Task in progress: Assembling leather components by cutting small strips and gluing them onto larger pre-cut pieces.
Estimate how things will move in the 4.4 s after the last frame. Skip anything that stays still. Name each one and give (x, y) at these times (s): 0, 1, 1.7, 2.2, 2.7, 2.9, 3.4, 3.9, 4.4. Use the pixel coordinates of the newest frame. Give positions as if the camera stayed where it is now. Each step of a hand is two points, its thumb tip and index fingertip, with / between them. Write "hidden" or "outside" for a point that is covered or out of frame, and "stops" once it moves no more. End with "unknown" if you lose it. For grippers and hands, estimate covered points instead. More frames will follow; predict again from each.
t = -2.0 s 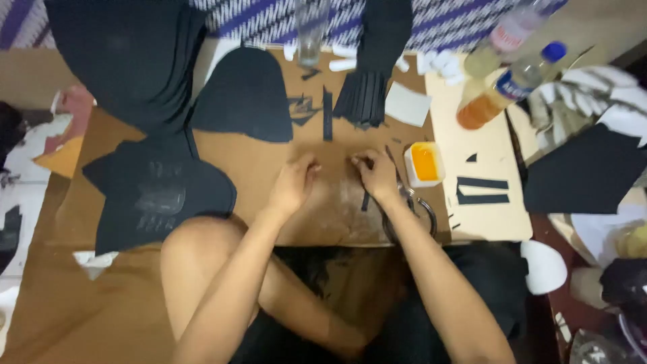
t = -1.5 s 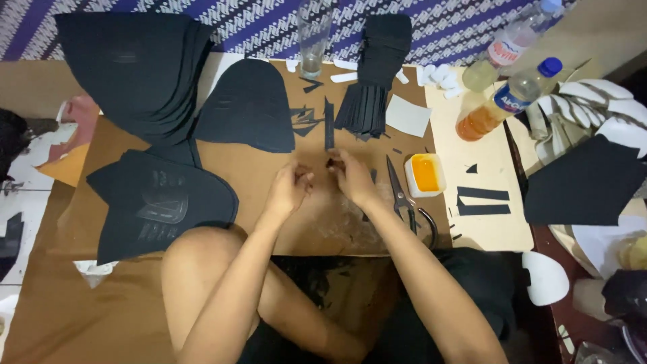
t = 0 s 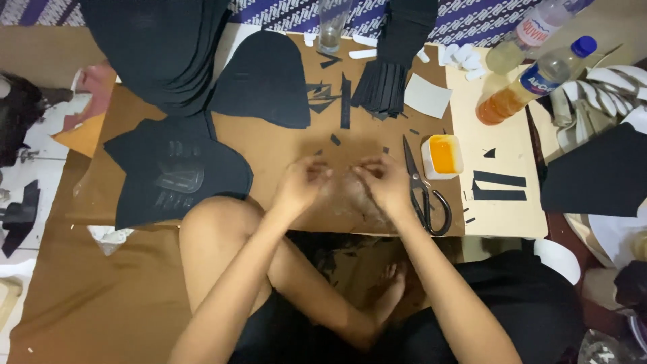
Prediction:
black leather shoe upper with patch: (182, 180) (180, 177) (323, 236) (322, 225) (324, 216) (315, 196) (320, 201) (315, 194) (316, 192)
small black leather strip: hidden (322, 169) (322, 169) hidden hidden hidden (274, 136) stops
small black leather strip: (317, 154) (317, 154) (317, 154) (317, 154) (299, 145) (292, 142) (275, 134) stops
left hand: (331, 172)/(325, 161) (160, 174)/(100, 171) (332, 219)/(342, 202) (338, 183)/(331, 176) (311, 156)/(311, 148) (275, 132)/(278, 132) (265, 143)/(272, 131) (338, 246)/(337, 212) (330, 244)/(333, 219)
right hand: (352, 166)/(360, 158) (375, 194)/(376, 192) (382, 182)/(385, 175) (359, 198)/(358, 194) (360, 188)/(359, 183) (361, 176)/(361, 171) (354, 163)/(354, 164) (362, 158)/(364, 158) (356, 216)/(357, 208)

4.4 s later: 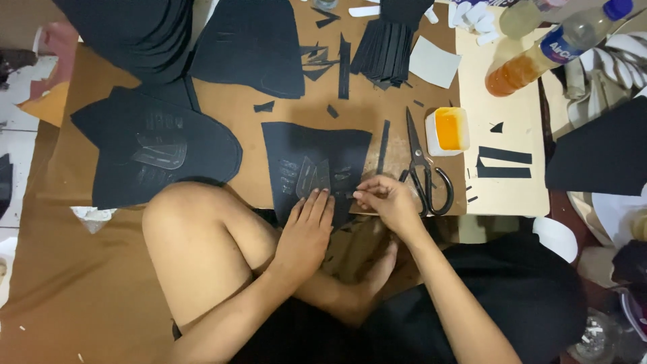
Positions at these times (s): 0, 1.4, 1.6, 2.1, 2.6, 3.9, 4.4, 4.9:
left hand: (329, 225)/(333, 199) (326, 226)/(336, 203) (326, 226)/(337, 204) (329, 226)/(339, 204) (330, 226)/(341, 201) (335, 225)/(340, 203) (340, 234)/(343, 204) (337, 235)/(343, 207)
right hand: (357, 196)/(357, 187) (348, 194)/(348, 190) (348, 195)/(348, 191) (347, 195)/(346, 192) (346, 193)/(347, 191) (346, 194)/(349, 190) (350, 194)/(358, 194) (344, 191)/(358, 197)

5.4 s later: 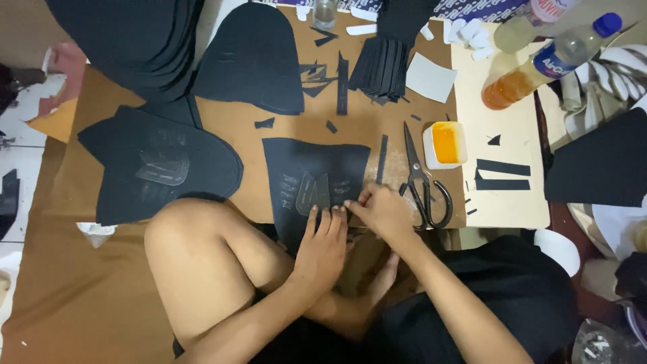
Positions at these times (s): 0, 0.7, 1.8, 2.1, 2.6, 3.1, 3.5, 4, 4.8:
small black leather strip: (332, 126) (329, 127) (340, 199) stops
left hand: (351, 242)/(343, 214) (349, 256)/(343, 215) (330, 227)/(327, 207) (326, 231)/(327, 208) (323, 231)/(327, 208) (324, 231)/(329, 208) (324, 227)/(329, 208) (327, 225)/(336, 204) (327, 226)/(337, 203)
right hand: (347, 203)/(359, 206) (333, 121)/(337, 131) (348, 201)/(346, 191) (347, 202)/(346, 194) (346, 203)/(344, 195) (347, 204)/(344, 197) (346, 203)/(344, 197) (347, 201)/(345, 196) (348, 200)/(353, 198)

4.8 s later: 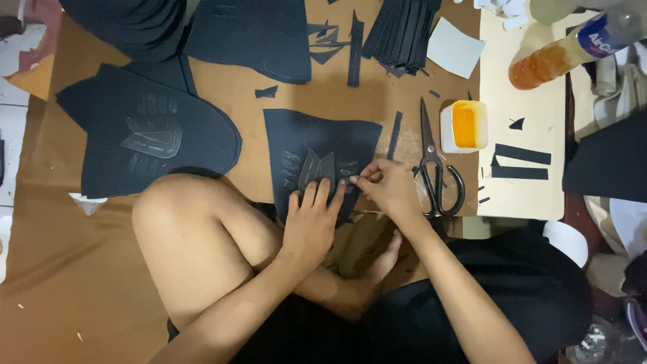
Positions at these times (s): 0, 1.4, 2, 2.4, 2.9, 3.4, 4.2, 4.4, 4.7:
small black leather strip: (266, 95) (266, 95) (271, 90) (274, 87) (305, 99) (327, 122) (317, 113) (328, 110) (344, 148)
small black leather strip: (267, 91) (267, 91) (272, 86) (274, 84) (306, 96) (334, 118) (347, 102) stops
left hand: (332, 209)/(343, 184) (337, 204)/(346, 178) (275, 94)/(272, 88) (271, 92)/(267, 87) (297, 86)/(306, 91) (328, 130)/(333, 115) (316, 116)/(331, 105) (322, 113)/(331, 110) (340, 150)/(346, 147)
right hand: (356, 182)/(360, 179) (354, 178)/(366, 172) (395, 145)/(400, 147) (400, 152)/(403, 151) (379, 129)/(384, 126) (340, 110)/(342, 104) (356, 89)/(358, 85) (345, 89)/(340, 93) (349, 131)/(343, 122)

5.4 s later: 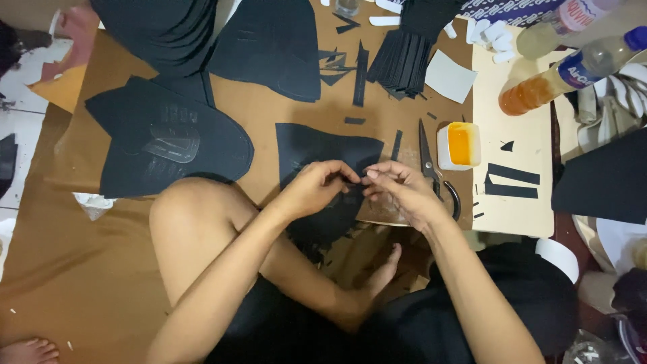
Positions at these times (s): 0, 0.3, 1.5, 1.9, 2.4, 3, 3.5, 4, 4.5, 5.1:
small black leather strip: (362, 178) (361, 178) (360, 176) (358, 174) (357, 178) (350, 183) stops
left hand: (340, 182)/(357, 183) (344, 179)/(360, 178) (338, 165)/(352, 165) (348, 173)/(348, 175) (326, 206)/(331, 198) (324, 211)/(335, 193) (325, 212)/(337, 193) (333, 213)/(345, 194) (330, 213)/(341, 192) (332, 208)/(344, 187)
right hand: (369, 176)/(367, 172) (364, 181)/(363, 173) (373, 176)/(379, 167) (367, 175)/(373, 164) (368, 180)/(379, 173) (359, 186)/(372, 181) stops

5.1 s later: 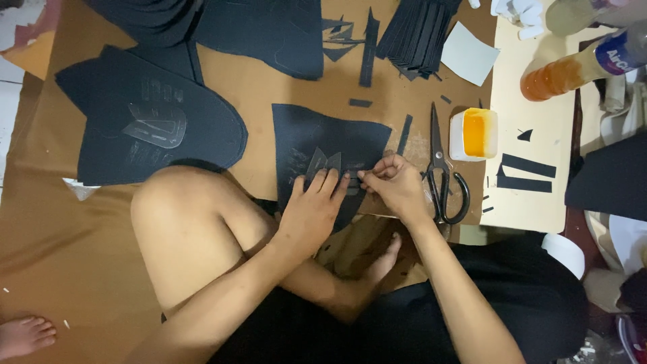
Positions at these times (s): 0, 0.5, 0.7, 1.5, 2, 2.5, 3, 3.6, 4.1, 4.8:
small black leather strip: (360, 102) (360, 102) (360, 102) (360, 102) (356, 104) (372, 163) (354, 163) (353, 164) (354, 164) (355, 171)
left hand: (334, 200)/(347, 178) (335, 201)/(346, 178) (337, 199)/(347, 178) (339, 197)/(348, 176) (359, 199)/(362, 170) (352, 206)/(344, 178) (347, 208)/(348, 178) (346, 208)/(348, 179) (346, 203)/(347, 170) (349, 197)/(346, 167)
right hand: (361, 178)/(372, 174) (364, 174)/(381, 174) (358, 173)/(379, 176) (371, 119)/(387, 109) (363, 104)/(366, 100) (387, 166)/(392, 148) (365, 165)/(369, 160) (364, 166)/(366, 160) (366, 167)/(365, 160) (364, 177)/(358, 175)

